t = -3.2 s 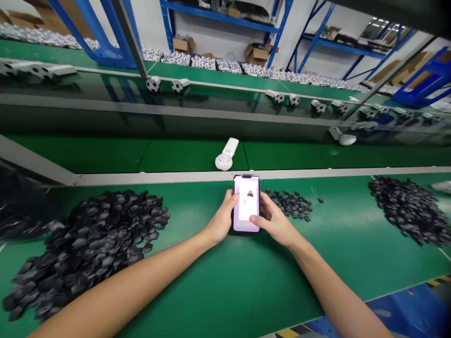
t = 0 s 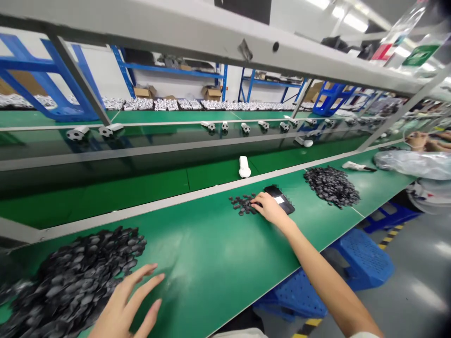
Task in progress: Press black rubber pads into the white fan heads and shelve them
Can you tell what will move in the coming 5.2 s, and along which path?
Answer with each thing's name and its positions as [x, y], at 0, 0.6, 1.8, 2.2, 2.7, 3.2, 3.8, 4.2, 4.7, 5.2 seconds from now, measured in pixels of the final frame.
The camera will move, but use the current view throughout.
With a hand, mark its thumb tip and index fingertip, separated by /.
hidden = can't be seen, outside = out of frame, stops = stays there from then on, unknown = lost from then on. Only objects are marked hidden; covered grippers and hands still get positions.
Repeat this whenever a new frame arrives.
left hand: [158, 291]/[169, 271] [237, 214]/[242, 210] [245, 205]/[246, 204] [245, 202]/[245, 204] [244, 199]/[247, 199] [249, 201]/[248, 201] [242, 190]/[245, 188] [253, 200]/[254, 199] [253, 193]/[251, 197] [260, 216]/[259, 221]
right hand: [253, 204]/[250, 204] [250, 207]/[246, 205] [252, 206]/[248, 203] [251, 205]/[249, 205] [249, 206]/[247, 207] [259, 211]/[255, 209] [252, 205]/[248, 203] [253, 205]/[251, 205] [254, 206]/[253, 207] [268, 222]/[265, 222]

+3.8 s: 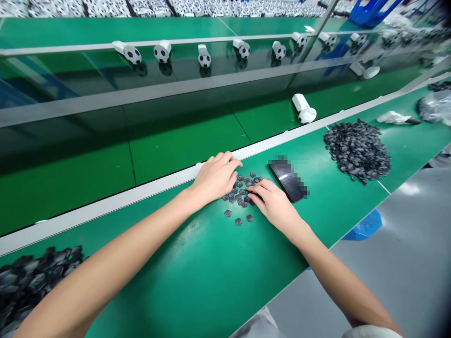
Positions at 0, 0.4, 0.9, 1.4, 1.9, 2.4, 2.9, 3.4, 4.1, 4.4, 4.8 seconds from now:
white handheld fan: hidden hidden hidden hidden hidden [32, 192] [32, 192] [32, 192] [32, 192] [51, 185] [24, 184]
left hand: [236, 172]/[240, 167] [251, 185]/[252, 182] [252, 179]/[249, 182] [260, 213]/[259, 215] [255, 188]/[253, 186] [250, 185]/[247, 190] [259, 181]/[257, 179] [258, 169]/[256, 175] [82, 172]/[61, 156] [88, 189]/[73, 167] [106, 178]/[101, 152]
right hand: [250, 194]/[244, 189] [251, 193]/[248, 193] [253, 195]/[251, 197] [272, 220]/[268, 220] [263, 194]/[255, 190] [264, 175]/[258, 173] [266, 182]/[260, 180] [272, 179]/[264, 173] [260, 188]/[259, 186] [262, 185]/[261, 185] [225, 183]/[225, 181]

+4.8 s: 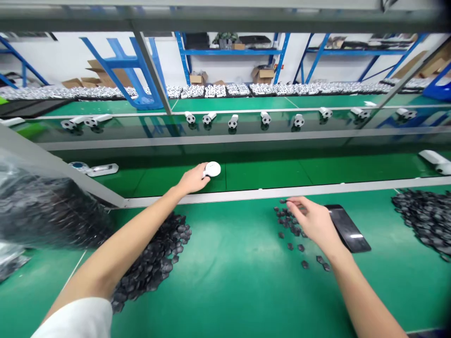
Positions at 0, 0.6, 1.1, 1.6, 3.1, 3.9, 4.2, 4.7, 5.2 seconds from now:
white handheld fan: [207, 172] [213, 249] [218, 253] [221, 252] [222, 239] [239, 253] [236, 240] stops
left hand: [212, 180]/[212, 166] [228, 215]/[228, 211] [236, 230]/[224, 214] [243, 241]/[227, 219] [233, 245]/[228, 219] [253, 274]/[243, 236] [244, 248]/[234, 220] [245, 261]/[235, 231] [248, 281]/[243, 236]
right hand: [289, 203]/[287, 203] [238, 229]/[240, 231] [233, 236]/[235, 239] [234, 238]/[234, 228] [244, 251]/[246, 250] [244, 263]/[248, 269] [290, 246]/[286, 243] [286, 251]/[286, 254] [248, 273]/[250, 274]

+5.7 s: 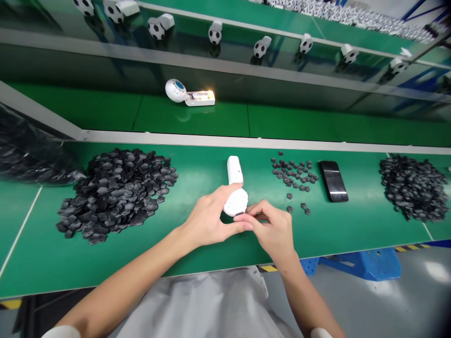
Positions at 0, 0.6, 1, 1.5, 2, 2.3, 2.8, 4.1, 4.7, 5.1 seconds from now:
white handheld fan: [235, 188] [236, 186] [236, 185] [230, 179] [235, 184] [247, 188] [237, 180] [251, 203] [263, 166] [210, 93]
white handheld fan: [190, 95] [190, 95] [190, 95] [190, 95] [190, 95] [190, 95] [190, 95] [190, 95] [190, 95] [309, 96]
black rubber pad: hidden hidden hidden [239, 211] [242, 217] [244, 221] hidden hidden hidden hidden
left hand: [251, 225]/[242, 185] [240, 210]/[238, 185] [241, 209]/[237, 184] [235, 215]/[243, 196] [248, 227]/[244, 207] [252, 230]/[252, 210] [236, 214]/[240, 191] [250, 225]/[246, 201] [252, 197]/[252, 174] [209, 110]/[202, 91]
right hand: [237, 214]/[247, 221] [288, 197]/[283, 197] [290, 193]/[292, 204] [239, 214]/[241, 216] [237, 216]/[247, 228] [246, 220]/[248, 228] [292, 206]/[296, 222] [239, 218]/[240, 222] [265, 171]/[262, 175] [294, 95]/[307, 81]

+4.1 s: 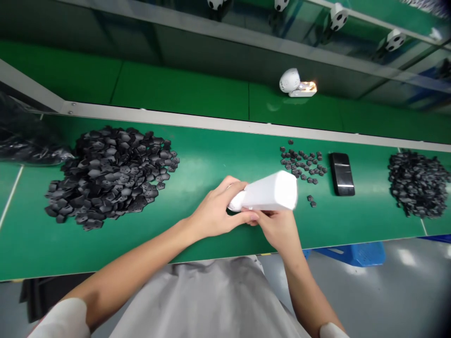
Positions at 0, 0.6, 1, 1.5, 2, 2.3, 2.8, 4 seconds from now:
white handheld fan: [262, 194] [284, 154] [221, 60] [281, 76] stops
white handheld fan: [297, 84] [297, 84] [340, 71] [351, 161] [266, 193] [265, 196] [239, 199] [225, 196]
left hand: [257, 217]/[253, 191] [264, 188]/[264, 162] [217, 83]/[209, 58] [292, 189]/[304, 164] [251, 199]/[253, 175] [244, 191]/[248, 180] [246, 183]/[236, 169] [243, 186]/[233, 161]
right hand: [245, 208]/[246, 212] [278, 160]/[273, 164] [317, 71]/[334, 55] [375, 88]/[325, 116] [356, 186]/[322, 170] [316, 200]/[309, 196] [293, 190]/[288, 191] [263, 188]/[257, 183]

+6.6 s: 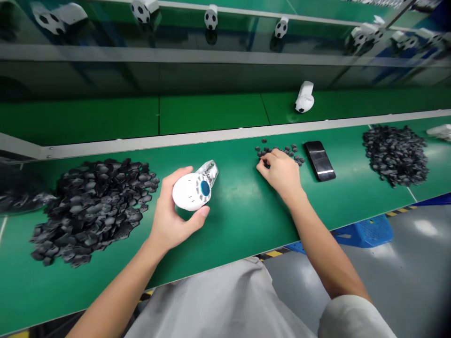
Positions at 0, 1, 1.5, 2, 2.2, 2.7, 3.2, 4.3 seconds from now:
white handheld fan: [195, 187] [207, 182] [208, 186] [203, 181] [201, 179] [203, 172] [206, 172] [203, 178]
black rubber pad: [266, 164] [219, 203] [215, 208] hidden hidden hidden hidden hidden
black rubber pad: hidden hidden hidden hidden [247, 159] [221, 199] [217, 199] hidden
left hand: [208, 207]/[190, 171] [230, 216]/[214, 175] [223, 214]/[213, 179] unknown
right hand: [264, 160]/[262, 161] [217, 205]/[224, 212] [219, 205]/[219, 210] [257, 147]/[257, 148] [247, 156]/[247, 161] [220, 203]/[226, 204] [216, 203]/[223, 204] [261, 153]/[260, 151]

